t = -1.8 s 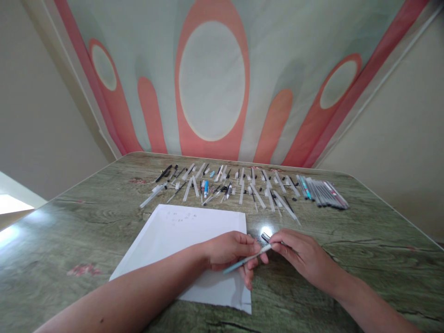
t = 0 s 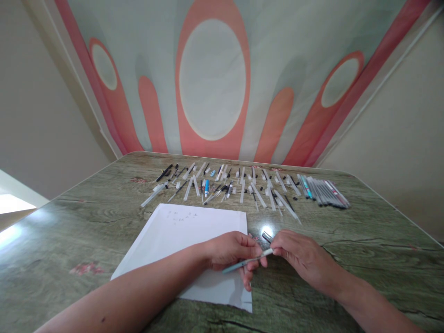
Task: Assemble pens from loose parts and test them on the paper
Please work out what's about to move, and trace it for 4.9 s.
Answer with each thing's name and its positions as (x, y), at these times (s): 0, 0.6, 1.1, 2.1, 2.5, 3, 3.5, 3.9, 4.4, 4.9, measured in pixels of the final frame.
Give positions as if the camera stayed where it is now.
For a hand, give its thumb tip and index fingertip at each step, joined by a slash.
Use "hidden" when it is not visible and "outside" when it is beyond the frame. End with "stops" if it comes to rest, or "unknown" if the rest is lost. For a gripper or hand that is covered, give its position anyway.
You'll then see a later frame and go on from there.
light blue pen: (248, 261) (244, 221) (243, 214) (247, 218) (247, 216) (247, 215) (247, 216) (246, 217) (306, 239) (278, 231)
white sheet of paper: (194, 248) (194, 248) (194, 248) (194, 248) (194, 248) (194, 248) (194, 248) (194, 248) (194, 248) (222, 272)
left hand: (264, 253)/(269, 268) (241, 214)/(240, 210) (238, 211)/(236, 208) (240, 213)/(236, 209) (239, 213)/(236, 210) (238, 212)/(235, 211) (238, 212)/(235, 211) (240, 214)/(238, 215) (247, 283)/(258, 252) outside/(268, 282)
right hand: (275, 251)/(275, 259) (270, 240)/(273, 242) (274, 234)/(271, 229) (274, 238)/(273, 233) (276, 234)/(275, 231) (278, 233)/(276, 230) (278, 233)/(276, 230) (272, 238)/(270, 225) (286, 232)/(277, 224) (258, 227)/(255, 230)

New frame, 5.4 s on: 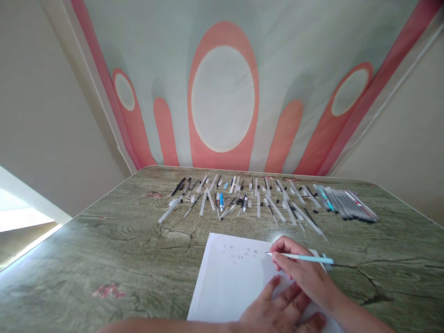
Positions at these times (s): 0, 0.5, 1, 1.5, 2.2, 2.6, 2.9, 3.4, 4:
white sheet of paper: (260, 291) (270, 296) stops
left hand: outside/(323, 324) outside stops

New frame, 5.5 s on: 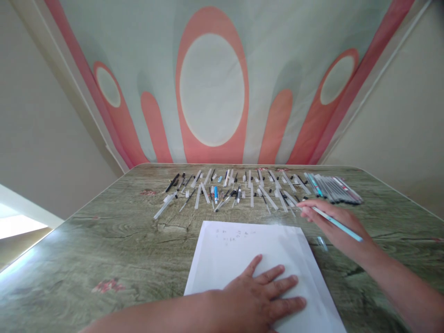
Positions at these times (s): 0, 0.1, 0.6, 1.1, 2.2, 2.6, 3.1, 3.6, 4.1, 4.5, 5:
light blue pen: (332, 220) (334, 224) (329, 251) (301, 263) (288, 247) (281, 254) (278, 254) (286, 241) (362, 190) (358, 187) (356, 189)
translucent pen cap: (322, 243) (322, 243) (299, 243) (266, 251) (256, 252) (257, 254) (257, 255) (253, 236) (349, 179) stops
white sheet of paper: (257, 274) (248, 272) (241, 267) stops
left hand: outside/(307, 306) outside/(298, 299) (288, 292)/(290, 269) (268, 251)/(269, 252) (269, 254)/(267, 257) (265, 256)/(268, 260) (264, 255)/(266, 259) (258, 249)/(253, 221) (274, 280)/(279, 252) stops
right hand: (306, 213)/(298, 209) (314, 218)/(308, 216) (305, 244)/(304, 242) (282, 256)/(267, 240) (287, 246)/(280, 243) (281, 258)/(277, 263) (280, 256)/(277, 263) (291, 242)/(286, 247) (366, 201)/(360, 197) (362, 196)/(365, 194) (358, 190)/(356, 190)

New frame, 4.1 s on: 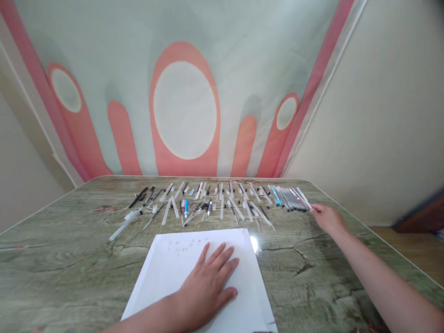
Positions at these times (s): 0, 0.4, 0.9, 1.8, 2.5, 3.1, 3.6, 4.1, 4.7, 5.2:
clear pen barrel: (264, 218) (264, 218) (264, 218) (260, 213) (257, 220) (227, 244) (200, 241) (199, 239) (202, 233) (194, 233)
black ink refill: hidden hidden hidden hidden (258, 223) (232, 256) (232, 256) (237, 240) (238, 236) (234, 237)
right hand: (311, 209)/(308, 206) (310, 205)/(313, 203) (307, 201)/(306, 201) (268, 215)/(269, 219) (266, 234)/(264, 234) (241, 256)/(234, 251) (238, 255)/(236, 256) (246, 249)/(246, 251) (249, 241)/(246, 240) (248, 242)/(245, 242)

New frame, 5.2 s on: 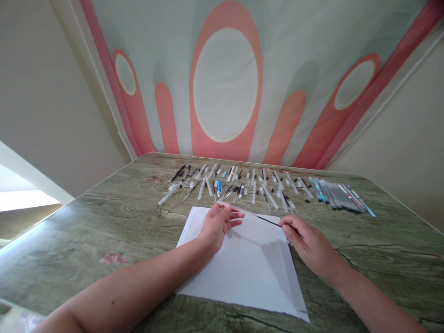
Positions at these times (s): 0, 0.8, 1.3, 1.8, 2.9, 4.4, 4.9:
clear pen barrel: (234, 208) (243, 216) (243, 218) stops
black ink refill: (269, 221) (252, 219) (248, 221) stops
left hand: (232, 205)/(229, 209) (241, 213)/(236, 213) (245, 217)/(241, 216) (247, 219)/(242, 217) (248, 220)/(243, 218) (249, 219)/(245, 220) (250, 220)/(249, 223)
right hand: (286, 229)/(281, 228) (281, 232)/(278, 233) (274, 239)/(276, 247) (274, 241)/(270, 244) (276, 243)/(274, 247) (275, 234)/(277, 245) (276, 233)/(277, 246)

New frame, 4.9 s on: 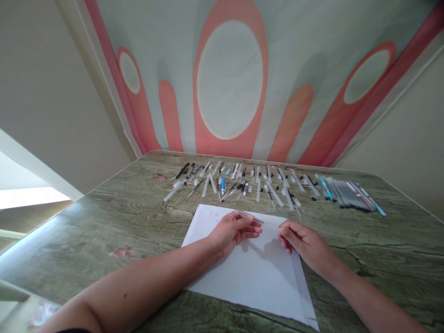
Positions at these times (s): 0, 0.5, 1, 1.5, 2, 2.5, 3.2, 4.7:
small black pen plug: (314, 199) (313, 198) (297, 211) (284, 222) (285, 221) (295, 217) (289, 226) (284, 226)
right hand: (281, 231)/(282, 243) (316, 199)/(313, 197) (301, 210)/(296, 208) (284, 226)/(284, 223) (285, 227)/(285, 222) (297, 220)/(291, 219) (287, 231)/(286, 227) (286, 231)/(282, 228)

